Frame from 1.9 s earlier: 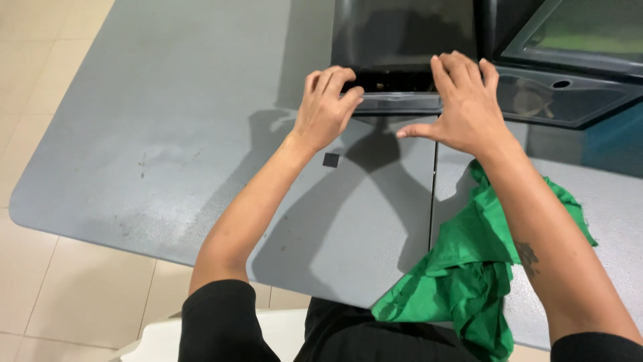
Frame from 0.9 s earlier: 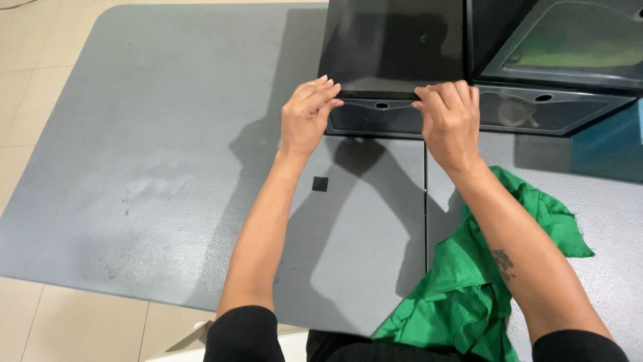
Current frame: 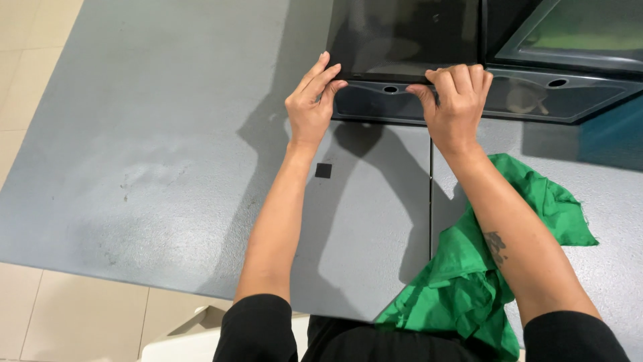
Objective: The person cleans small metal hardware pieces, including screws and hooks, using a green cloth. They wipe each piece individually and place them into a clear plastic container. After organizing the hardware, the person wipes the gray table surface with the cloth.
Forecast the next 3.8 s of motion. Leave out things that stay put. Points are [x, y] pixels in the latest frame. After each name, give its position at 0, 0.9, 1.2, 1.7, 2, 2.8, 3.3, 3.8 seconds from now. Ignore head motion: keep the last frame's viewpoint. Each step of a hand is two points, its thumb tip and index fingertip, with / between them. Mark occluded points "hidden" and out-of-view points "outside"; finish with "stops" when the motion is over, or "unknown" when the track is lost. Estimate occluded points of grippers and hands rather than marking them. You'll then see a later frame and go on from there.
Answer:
green cloth: [472, 261] [472, 261] [472, 261] [492, 254] [541, 230] [498, 215] [520, 218] [520, 218]
small black square piece: [323, 171] [323, 171] [323, 171] [323, 171] [323, 171] [339, 167] [350, 164] hidden
black plastic box with clear door: [399, 60] [396, 70] [414, 110] stops
left hand: [334, 79]/[336, 64] [348, 81]/[337, 56] [335, 114]/[318, 75] [463, 288]/[467, 213] [484, 273]/[463, 193] [330, 180]/[341, 167] [349, 162]/[354, 142] [374, 77]/[375, 65]
right hand: [410, 90]/[430, 81] [405, 96]/[415, 63] [476, 175]/[497, 138] [500, 206]/[511, 200] outside/[601, 159] [599, 217]/[624, 199] [431, 165]/[428, 149] [391, 93]/[386, 85]

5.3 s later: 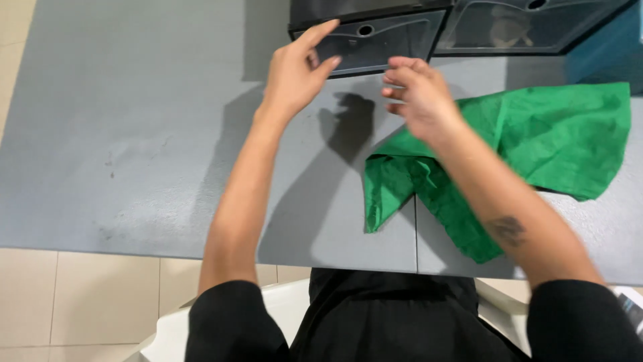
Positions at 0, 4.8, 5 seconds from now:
green cloth: [497, 149] [436, 201] [434, 204]
left hand: [334, 61]/[329, 19] [406, 269]/[402, 212] [412, 265]/[403, 207]
right hand: [397, 71]/[396, 60] [594, 180]/[601, 182] unknown

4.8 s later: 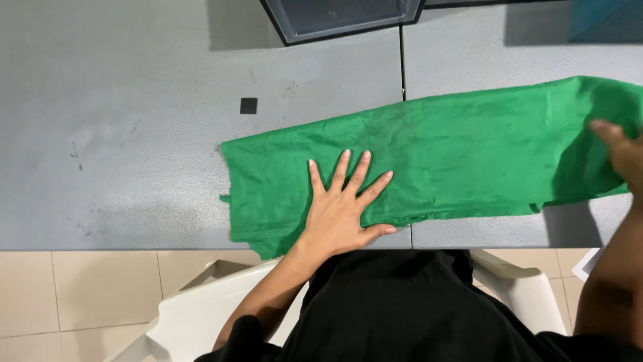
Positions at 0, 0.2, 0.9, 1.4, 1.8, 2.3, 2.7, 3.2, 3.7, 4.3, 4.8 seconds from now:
green cloth: [427, 159] [423, 161] [333, 172] [356, 157] [453, 146] [398, 145] [390, 134] [509, 137] outside outside outside
left hand: [395, 231]/[390, 173] [401, 227]/[392, 167] [270, 184]/[254, 150] [347, 195]/[322, 149] [337, 175]/[322, 145] [324, 169]/[315, 149] [330, 169]/[328, 154] [356, 172]/[360, 161] [390, 179]/[395, 168] [353, 196]/[354, 178] [390, 197]/[393, 179]

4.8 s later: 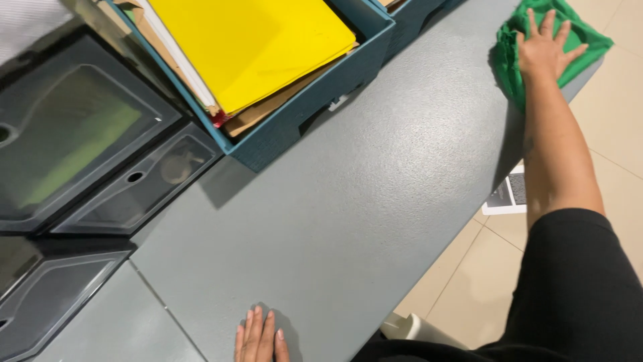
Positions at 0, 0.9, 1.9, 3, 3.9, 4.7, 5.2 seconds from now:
green cloth: [548, 50] [395, 153] [238, 222] [306, 213] outside [333, 197] [281, 223]
left hand: [277, 332]/[268, 316] [283, 324]/[272, 302] outside/[158, 353] outside/[97, 359] outside [179, 286]/[189, 277] [174, 304]/[182, 298]
right hand: [515, 36]/[530, 9] [359, 164]/[351, 131] [209, 241]/[193, 213] [281, 226]/[269, 192] outside [309, 210]/[298, 181] [264, 244]/[240, 221]

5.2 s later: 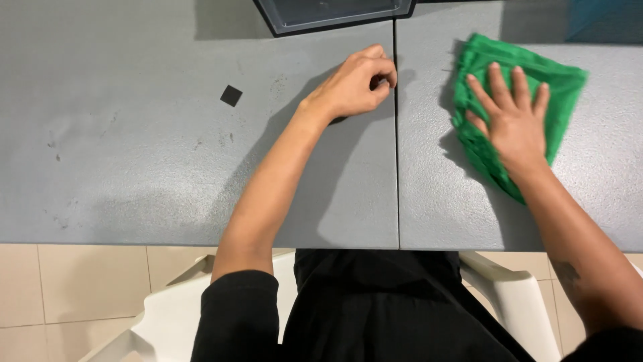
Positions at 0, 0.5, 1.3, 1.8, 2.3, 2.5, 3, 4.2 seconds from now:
green cloth: [514, 111] [422, 95] [402, 144] [603, 196] [497, 218] [511, 225] outside outside
left hand: [384, 93]/[391, 94] [367, 73]/[366, 66] [288, 63]/[292, 57] [282, 80]/[284, 72] [311, 97]/[315, 90] [313, 99]/[317, 94] [354, 116]/[359, 108] [469, 179]/[473, 136]
right hand: [468, 116]/[476, 76] [386, 118]/[374, 80] [367, 162]/[362, 117] [552, 187]/[576, 152] [475, 232]/[487, 196] [488, 247]/[497, 208] outside outside

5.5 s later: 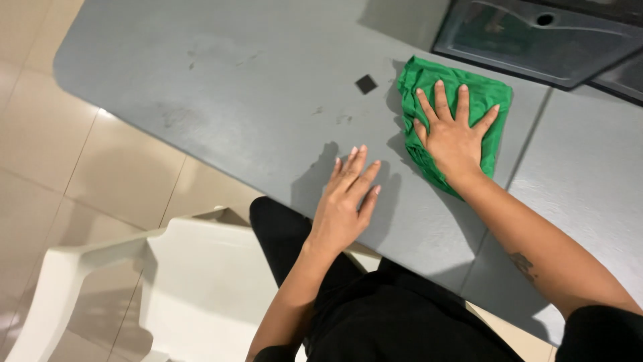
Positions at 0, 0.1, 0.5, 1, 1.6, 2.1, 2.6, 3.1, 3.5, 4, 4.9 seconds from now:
green cloth: [452, 121] [430, 110] [362, 79] [299, 47] [266, 28] [263, 26] [256, 63] [283, 58] [440, 99] [372, 86] [534, 150]
small black square piece: [366, 84] [366, 84] [300, 59] [235, 28] hidden hidden hidden [209, 19] stops
left hand: [376, 188]/[377, 162] [354, 181]/[352, 157] [317, 158]/[304, 141] [317, 154]/[307, 136] [274, 120]/[258, 98] [195, 96]/[174, 86] [194, 99]/[179, 89] [196, 71]/[184, 63] [200, 83]/[189, 71] [204, 83]/[195, 74] [161, 72]/[139, 67]
right hand: [417, 125]/[420, 92] [396, 114]/[398, 80] [332, 85]/[331, 54] [272, 56]/[266, 25] [239, 38]/[233, 7] [235, 35]/[229, 1] [232, 79]/[225, 45] [251, 73]/[250, 39] [408, 95]/[430, 62] [333, 81]/[358, 51] [503, 134]/[535, 108]

